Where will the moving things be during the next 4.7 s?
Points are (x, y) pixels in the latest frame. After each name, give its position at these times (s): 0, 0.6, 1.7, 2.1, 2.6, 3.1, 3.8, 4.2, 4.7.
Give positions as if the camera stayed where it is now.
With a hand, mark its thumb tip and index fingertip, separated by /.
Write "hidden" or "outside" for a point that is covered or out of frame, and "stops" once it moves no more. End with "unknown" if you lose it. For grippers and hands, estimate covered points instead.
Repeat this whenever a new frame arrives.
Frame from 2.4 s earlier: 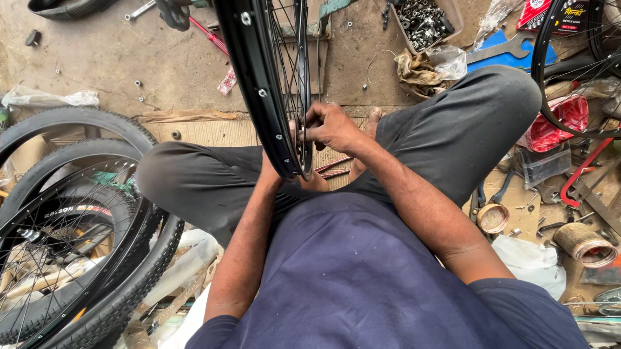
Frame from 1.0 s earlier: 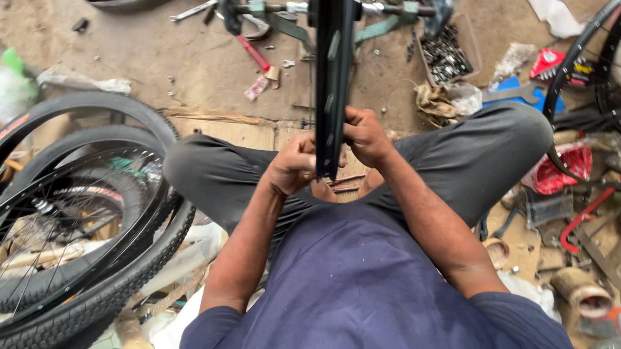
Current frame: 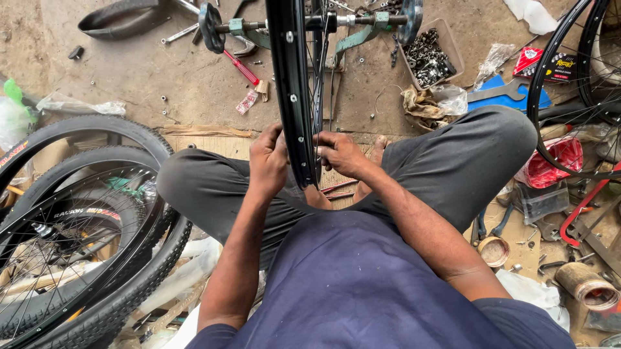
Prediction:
black spoked bicycle wheel: (296, 68) (285, 74) (297, 61) (297, 74) (292, 76) (296, 82) (288, 88) (289, 88) (293, 82)
small round silver spoke wrench: hidden (313, 149) hidden hidden hidden (353, 123) (318, 153) (319, 151) (320, 142)
left hand: (288, 134)/(293, 131) (302, 145)/(300, 142) (312, 169)/(311, 151) (315, 158)/(309, 153) (313, 140)/(305, 151) (303, 152)/(302, 152) (312, 161)/(309, 158) (312, 148)/(309, 159) (325, 157)/(320, 159)
right hand: (318, 150)/(312, 145) (314, 148)/(307, 146) (322, 154)/(314, 134) (318, 166)/(319, 155) (323, 164)/(323, 163) (356, 133)/(349, 106) (317, 154)/(317, 146) (323, 150)/(316, 150) (320, 136)/(323, 132)

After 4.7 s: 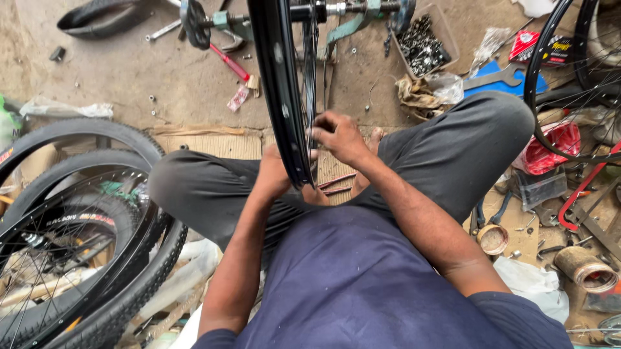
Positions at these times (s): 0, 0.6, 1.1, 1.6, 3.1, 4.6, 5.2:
black spoked bicycle wheel: (282, 72) (303, 64) (313, 60) (308, 57) (313, 63) (320, 42) (328, 49)
left hand: (318, 152)/(313, 154) (320, 151)/(300, 145) (276, 159)/(306, 143) (305, 143)/(295, 128) (308, 139)/(314, 133) outside (254, 133)/(269, 143)
right hand: (313, 129)/(316, 124) (315, 129)/(310, 125) (321, 120)/(316, 121) (319, 148)/(314, 138) (307, 149)/(309, 138) (330, 52)/(324, 51) (335, 55)/(328, 60)

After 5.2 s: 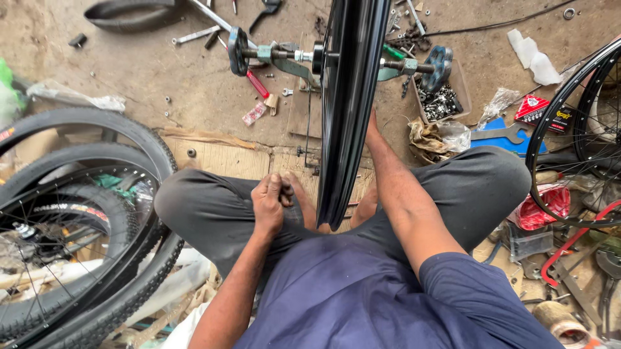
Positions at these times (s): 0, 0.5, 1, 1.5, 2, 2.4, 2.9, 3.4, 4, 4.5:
black spoked bicycle wheel: (349, 92) (347, 92) (347, 92) (346, 91) (345, 92) (344, 92) (345, 91) (343, 91) (343, 91) (336, 92)
left hand: (274, 177)/(288, 186) (288, 184)/(298, 195) (299, 191)/(301, 196) (316, 206)/(316, 191) (317, 207)/(317, 194) (317, 206)/(316, 194) (318, 206)/(317, 196) (319, 207)/(317, 196) (321, 235)/(319, 219) (337, 222)/(329, 215)
right hand: (357, 99)/(348, 102) (356, 101)/(349, 109) (357, 100)/(350, 112) (354, 101)/(351, 113) (354, 102)/(351, 114) (353, 106)/(349, 116) (353, 105)/(350, 116) (352, 109)/(349, 118) (352, 110)/(347, 115) (343, 114)/(349, 105)

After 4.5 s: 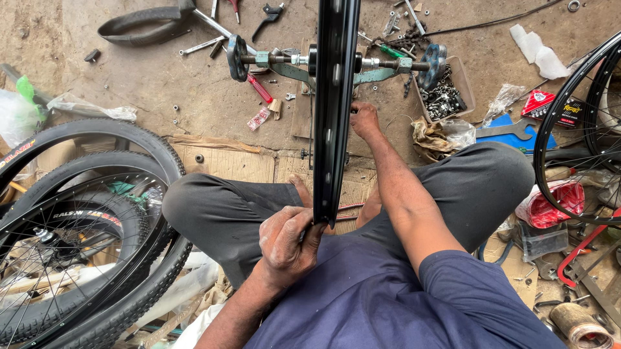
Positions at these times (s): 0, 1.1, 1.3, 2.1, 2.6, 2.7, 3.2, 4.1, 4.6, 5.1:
black spoked bicycle wheel: (334, 92) (317, 104) (315, 105) (314, 107) (338, 81) (343, 73) (346, 42) (341, 31) (341, 39) (336, 17)
small round silver spoke wrench: hidden (347, 131) (338, 171) hidden hidden hidden hidden hidden hidden (372, 29)
left hand: (327, 218)/(318, 211) (304, 186)/(304, 185) (310, 190)/(310, 187) (301, 215)/(309, 219) (309, 178)/(320, 189) (316, 165)/(326, 171) (334, 146)/(318, 108) (324, 29)/outside (324, 37)/outside (330, 40)/outside
right hand: (345, 115)/(350, 106) (350, 133)/(348, 121) (342, 170)/(340, 158) (325, 209)/(324, 201) (329, 200)/(331, 172) (327, 192)/(333, 155) (334, 115)/(344, 99) (357, 69)/(357, 37) (352, 11)/(331, 5) (377, 46)/(374, 30)

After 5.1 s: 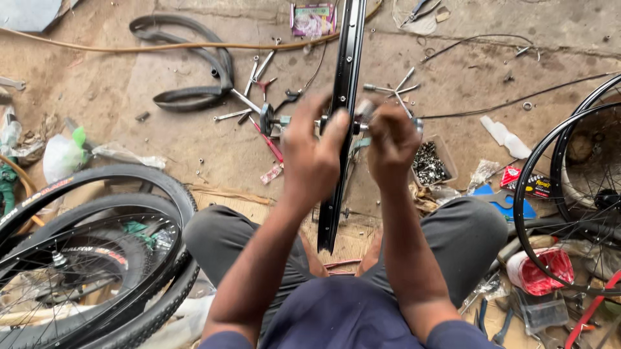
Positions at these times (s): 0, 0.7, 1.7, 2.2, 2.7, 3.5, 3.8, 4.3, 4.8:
black spoked bicycle wheel: (343, 105) (346, 119) (346, 113) (352, 113) (358, 107) (321, 150) stops
small round silver spoke wrench: (365, 110) hidden hidden hidden hidden (407, 160) (383, 159) (351, 181) (347, 185)
left hand: (338, 109)/(333, 87) (327, 117)/(330, 98) (337, 139)/(329, 109) (338, 131)/(329, 101) (343, 123)/(338, 92) (301, 202)/(310, 211) (304, 179)/(301, 176) (310, 168)/(307, 166) (308, 161)/(307, 165)
right hand: (368, 119)/(366, 110) (356, 147)/(351, 131) (352, 125)/(345, 120) (339, 136)/(340, 104) (348, 127)/(348, 125) (410, 167)/(411, 160) (382, 166)/(384, 161) (350, 187)/(354, 183) (345, 191)/(351, 187)

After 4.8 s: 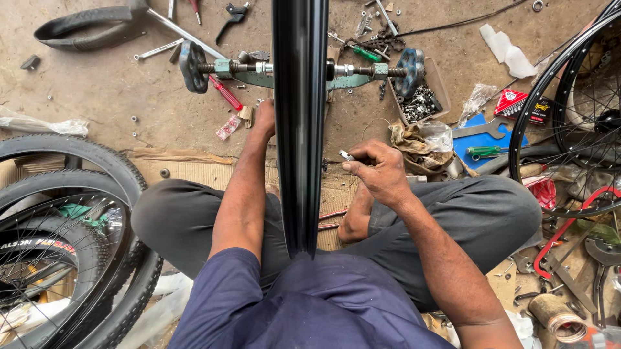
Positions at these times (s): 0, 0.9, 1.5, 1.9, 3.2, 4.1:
small round silver spoke wrench: (346, 156) (345, 164) (338, 193) hidden hidden hidden
left hand: (280, 105)/(280, 109) (279, 98)/(279, 110) (274, 97)/(279, 110) (278, 97)/(279, 110) (276, 95)/(281, 107) (276, 92)/(281, 107)
right hand: (344, 165)/(350, 158) (344, 173)/(351, 166) (336, 198)/(330, 191) (327, 215)/(322, 208) (307, 226)/(310, 213) (307, 228)/(310, 217)

